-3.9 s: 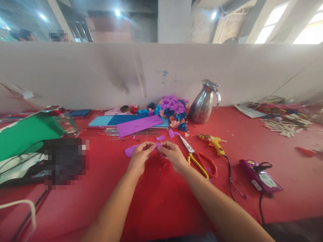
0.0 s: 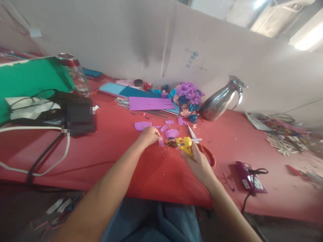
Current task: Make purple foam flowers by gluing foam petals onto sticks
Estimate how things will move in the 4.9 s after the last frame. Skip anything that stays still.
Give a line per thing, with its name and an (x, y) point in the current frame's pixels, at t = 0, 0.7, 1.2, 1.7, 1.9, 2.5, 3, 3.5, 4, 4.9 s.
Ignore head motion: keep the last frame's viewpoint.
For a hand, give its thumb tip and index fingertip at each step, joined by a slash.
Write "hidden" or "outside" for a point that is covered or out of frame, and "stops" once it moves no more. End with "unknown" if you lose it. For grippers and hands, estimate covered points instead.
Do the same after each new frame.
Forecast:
yellow hot glue gun: (184, 143) (180, 143) (184, 143) (218, 139) (222, 142) stops
thin stick: (159, 136) (159, 137) (160, 136) (161, 133) (163, 133) (160, 121) (164, 125) (166, 127) stops
purple foam petal: (161, 143) (161, 143) (161, 143) (161, 143) (161, 143) (167, 133) (173, 126) stops
left hand: (160, 139)/(159, 141) (161, 140)/(160, 141) (160, 140)/(159, 141) (162, 136)/(161, 138) (163, 136)/(163, 137) (163, 122)/(162, 122) (165, 127)/(163, 126) (169, 132)/(169, 128) stops
right hand: (183, 152)/(183, 148) (179, 151)/(181, 149) (183, 151)/(184, 148) (217, 138)/(218, 140) (195, 134)/(192, 132) (172, 129)/(172, 130) (180, 123)/(179, 125) stops

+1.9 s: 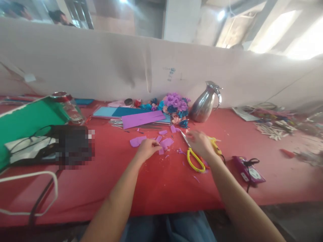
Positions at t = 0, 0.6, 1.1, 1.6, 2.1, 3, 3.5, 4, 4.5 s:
thin stick: (159, 145) (154, 135) (158, 138) (160, 140) stops
purple foam petal: (161, 151) (163, 144) (167, 137) (165, 137) (166, 137) (167, 137) (166, 137) (167, 136) (165, 137)
left hand: (160, 148)/(160, 149) (156, 135)/(156, 134) (158, 140)/(157, 139) (164, 144)/(163, 140) (163, 144)/(163, 141) (163, 143)/(162, 139) stops
right hand: (188, 140)/(186, 138) (166, 140)/(166, 141) (171, 134)/(171, 135) (170, 133)/(170, 135) (170, 134)/(170, 135) (170, 133)/(170, 134) (170, 133)/(170, 134) (171, 132)/(171, 133) (169, 134)/(169, 135)

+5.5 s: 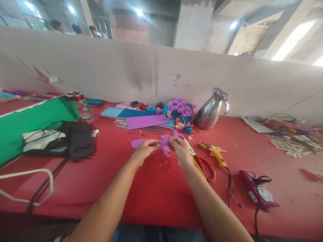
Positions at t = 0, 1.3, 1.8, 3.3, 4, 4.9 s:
purple foam petal: (166, 141) (164, 143) (163, 144) (162, 143) (162, 143) (158, 137)
left hand: (161, 147)/(162, 143) (161, 147)/(162, 145) (162, 148)/(162, 145) (162, 147)/(160, 148) (163, 148)/(163, 148) (158, 140)/(156, 141)
right hand: (170, 138)/(169, 139) (167, 140)/(167, 141) (167, 140)/(167, 142) (164, 142)/(165, 145) (166, 143)/(165, 145) (156, 150)/(154, 150)

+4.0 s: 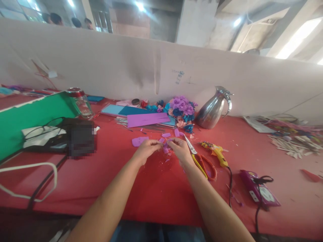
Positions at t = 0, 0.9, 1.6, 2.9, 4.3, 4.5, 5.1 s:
thin stick: (163, 144) (159, 142) (159, 143) (156, 141) (157, 142) (160, 140) (162, 137)
purple foam petal: (164, 141) (160, 135) (159, 135) (155, 135) (156, 136) (159, 133) (161, 131)
left hand: (164, 146)/(164, 146) (160, 138)/(158, 139) (160, 139)/(158, 140) (161, 142)/(154, 143) (161, 141)/(158, 141) (158, 139)/(157, 135) (156, 137)/(152, 146)
right hand: (168, 141)/(167, 143) (157, 148)/(156, 147) (159, 149)/(155, 148) (158, 150)/(154, 150) (157, 150)/(155, 151) (159, 147)/(157, 147) (159, 145)/(158, 147)

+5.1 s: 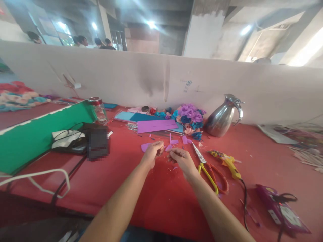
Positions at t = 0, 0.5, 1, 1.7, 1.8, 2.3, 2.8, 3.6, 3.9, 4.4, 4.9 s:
thin stick: (171, 144) (172, 142) (171, 143) (171, 144) (171, 144) (171, 144) (170, 145) (170, 144) (157, 136) (159, 139) (153, 140)
purple foam petal: (170, 138) (172, 137) (170, 137) (170, 138) (170, 138) (171, 138) (170, 138) (170, 139) (156, 130) (158, 134) (153, 134)
purple foam petal: (185, 140) (185, 140) (185, 140) (185, 140) (185, 140) (185, 140) (185, 140) (185, 140) (185, 140) (186, 136) (166, 139)
left hand: (166, 143)/(161, 151) (171, 147)/(169, 150) (166, 141)/(164, 151) (166, 145)/(164, 144) (166, 144)/(164, 146) (165, 142)/(162, 149) (164, 145)/(162, 143) (173, 144)/(172, 148) (163, 137)/(160, 142) (170, 144)/(166, 145) (161, 143)/(162, 143)
right hand: (169, 152)/(167, 153) (171, 150)/(169, 151) (170, 151)/(167, 151) (170, 151)/(167, 151) (169, 151)/(167, 152) (170, 151)/(167, 152) (170, 152)/(167, 152) (169, 151)/(166, 153) (188, 147)/(184, 148) (185, 135)/(185, 137) (173, 145)/(172, 145)

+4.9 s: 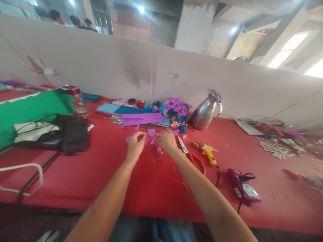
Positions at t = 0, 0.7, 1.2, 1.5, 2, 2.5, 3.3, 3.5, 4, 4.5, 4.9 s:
thin stick: (138, 133) (131, 134) (137, 134) (139, 133) (143, 133) (141, 133) (140, 133) (140, 133) (140, 133) (141, 134) (138, 130)
purple foam petal: (138, 128) (130, 129) (138, 129) (141, 129) (144, 128) (142, 129) (141, 129) (141, 129) (141, 129) (143, 129) (138, 126)
left hand: (146, 136)/(146, 136) (144, 138)/(143, 138) (146, 141)/(147, 141) (143, 142)/(145, 142) (151, 142)/(150, 144) (150, 142)/(144, 144) (150, 141)/(144, 144) (150, 141)/(146, 144) (152, 139)/(146, 145) (148, 142)/(147, 146) (147, 135)/(147, 135)
right hand: (158, 139)/(157, 138) (156, 138)/(154, 139) (154, 138)/(152, 141) (154, 144)/(151, 144) (154, 141)/(151, 143) (153, 145)/(149, 141) (152, 143)/(149, 141) (153, 143)/(150, 142) (154, 143)/(150, 144) (160, 136)/(158, 136) (156, 135)/(156, 136)

